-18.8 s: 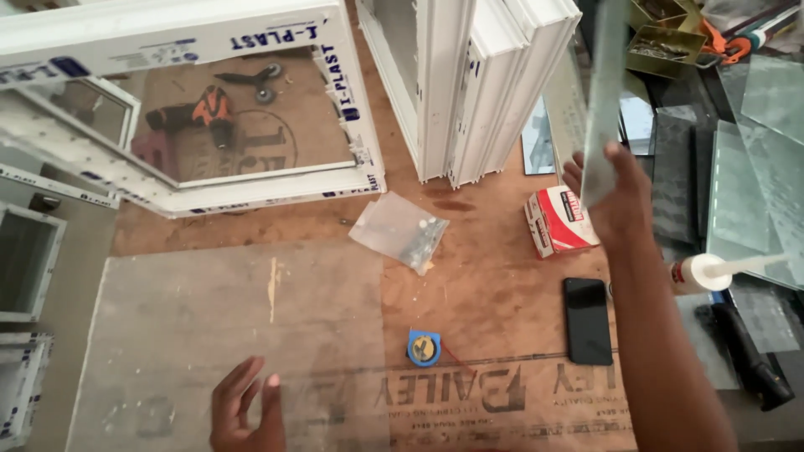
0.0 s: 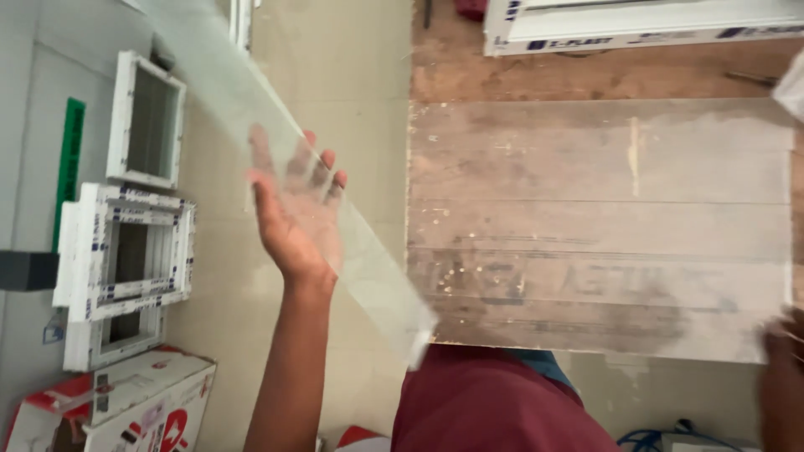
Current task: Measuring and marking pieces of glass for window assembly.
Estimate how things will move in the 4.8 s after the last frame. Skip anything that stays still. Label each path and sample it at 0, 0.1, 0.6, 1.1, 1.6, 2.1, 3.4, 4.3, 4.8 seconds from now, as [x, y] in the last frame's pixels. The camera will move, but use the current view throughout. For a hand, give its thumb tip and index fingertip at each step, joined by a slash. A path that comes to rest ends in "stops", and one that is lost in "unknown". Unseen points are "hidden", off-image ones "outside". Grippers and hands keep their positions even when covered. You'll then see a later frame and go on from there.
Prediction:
long narrow glass strip: [283, 169] [271, 156] [515, 183] outside outside outside outside stops
left hand: [258, 176]/[267, 129] [255, 183]/[265, 123] [639, 270]/[610, 197] outside outside outside outside outside outside
right hand: [771, 331]/[782, 325] [705, 306]/[722, 290] [605, 391]/[658, 299] outside outside outside unknown

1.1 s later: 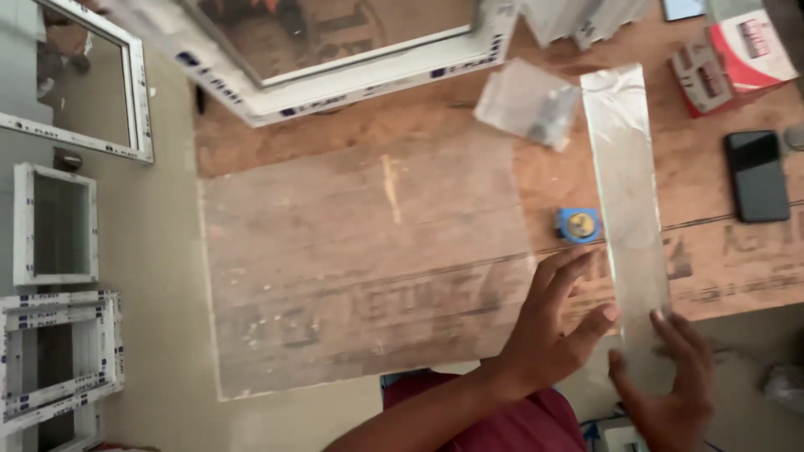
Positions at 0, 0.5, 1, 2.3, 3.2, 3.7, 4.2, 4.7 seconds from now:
long narrow glass strip: [632, 226] [678, 201] [657, 166] [670, 215] stops
blue tape measure: [579, 225] [589, 216] [639, 260] [697, 367] [618, 408] [567, 381] [481, 330] [463, 315]
black and green marker pen: hidden hidden outside hidden [638, 259] [654, 279] [461, 306] [423, 279]
green pen cap: hidden hidden hidden hidden [622, 246] [593, 246] stops
left hand: [614, 319]/[589, 261] [593, 240]/[606, 207] [678, 266]/[663, 234] [749, 396]/[705, 347] [640, 451]/[619, 390] [580, 420]/[568, 366] [466, 340]/[461, 315] [418, 316]/[415, 300]
right hand: [613, 355]/[653, 320] [665, 269]/[709, 233] [686, 231]/[711, 199] unknown

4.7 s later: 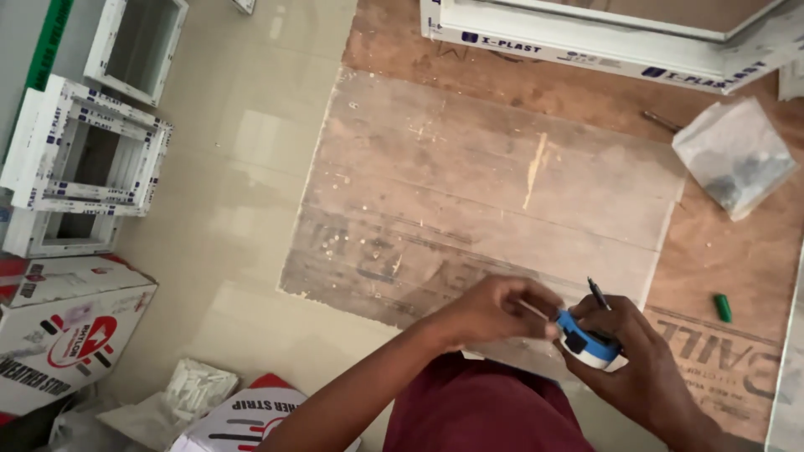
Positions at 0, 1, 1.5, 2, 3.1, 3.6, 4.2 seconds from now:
blue tape measure: [587, 340] [673, 185] [733, 179] [744, 170] [747, 166] [741, 161] [716, 136]
black and green marker pen: [603, 304] [674, 145] hidden hidden [763, 134] [764, 127] [784, 90]
left hand: [553, 328]/[548, 306] [306, 72]/[302, 69] [327, 76]/[326, 82] [327, 70]/[326, 73] [660, 188]/[646, 131] [666, 185]/[648, 129] [658, 175]/[645, 124]
right hand: [562, 354]/[582, 322] [653, 196]/[669, 175] unknown

